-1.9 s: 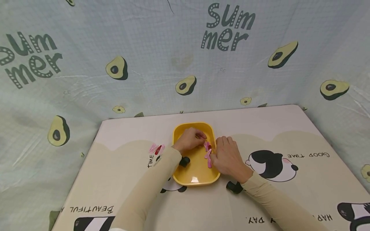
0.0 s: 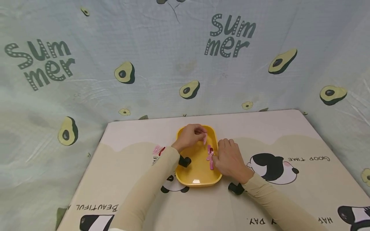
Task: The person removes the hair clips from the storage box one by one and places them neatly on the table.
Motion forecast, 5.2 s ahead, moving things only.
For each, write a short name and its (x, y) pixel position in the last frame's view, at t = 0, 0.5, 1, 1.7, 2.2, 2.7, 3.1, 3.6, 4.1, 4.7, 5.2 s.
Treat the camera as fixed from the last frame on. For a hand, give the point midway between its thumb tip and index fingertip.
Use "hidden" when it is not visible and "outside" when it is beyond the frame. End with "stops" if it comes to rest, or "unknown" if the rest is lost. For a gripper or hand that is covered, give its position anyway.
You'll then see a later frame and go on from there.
light pink hair clip: (205, 139) (200, 136) (190, 133) (172, 132) (161, 137) (154, 143) (154, 146) stops
left hand: (204, 135) (199, 132) (189, 130) (171, 129) (160, 133) (154, 138) (153, 141) (152, 143) (152, 143) (149, 139) (155, 133)

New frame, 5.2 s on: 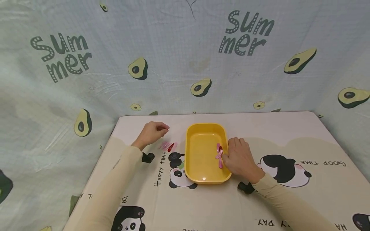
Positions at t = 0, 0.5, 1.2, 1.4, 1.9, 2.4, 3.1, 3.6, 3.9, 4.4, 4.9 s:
left hand: (165, 130) (179, 128) (199, 127) (204, 128) (212, 132) (215, 141) (217, 150) (219, 153) stops

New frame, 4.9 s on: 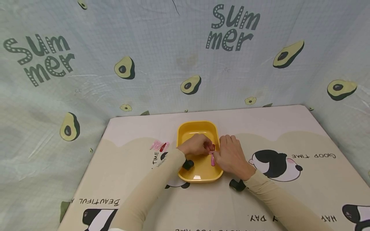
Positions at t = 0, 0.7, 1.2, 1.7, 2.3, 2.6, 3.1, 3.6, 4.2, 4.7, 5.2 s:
light pink hair clip: (211, 152) (207, 150) (205, 147) (200, 143) (193, 136) (187, 135) (180, 133) (172, 132) (159, 132) (152, 137) (149, 142)
left hand: (208, 151) (204, 149) (202, 148) (200, 142) (192, 136) (187, 135) (180, 133) (171, 131) (158, 130) (150, 135) (148, 140)

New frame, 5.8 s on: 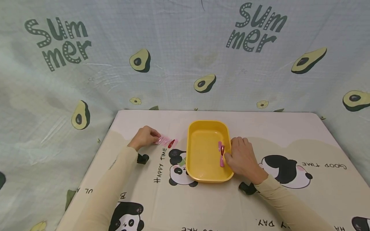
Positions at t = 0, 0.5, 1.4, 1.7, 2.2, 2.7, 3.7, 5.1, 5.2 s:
left hand: (157, 138) (156, 137) (162, 129) (169, 126) (186, 126) (200, 130) (218, 145) (220, 157) (221, 158)

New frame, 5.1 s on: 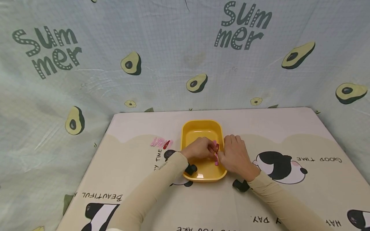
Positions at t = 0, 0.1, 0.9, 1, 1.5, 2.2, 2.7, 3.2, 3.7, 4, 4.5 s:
bright pink hair clip: (216, 160) (216, 160) (214, 158) (214, 157) (214, 155) (212, 152) (210, 149) (208, 147) (204, 144) (200, 142) (193, 138)
left hand: (214, 156) (215, 157) (213, 156) (213, 155) (214, 154) (212, 149) (209, 146) (207, 144) (203, 142) (200, 139) (192, 136)

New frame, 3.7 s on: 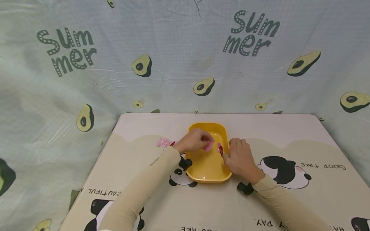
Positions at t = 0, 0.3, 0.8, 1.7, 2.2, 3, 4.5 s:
bright pink hair clip: (209, 146) (206, 144) (199, 139) (180, 134) (168, 133) (157, 137) (156, 141)
left hand: (208, 144) (206, 141) (198, 137) (179, 131) (167, 130) (155, 134) (155, 138)

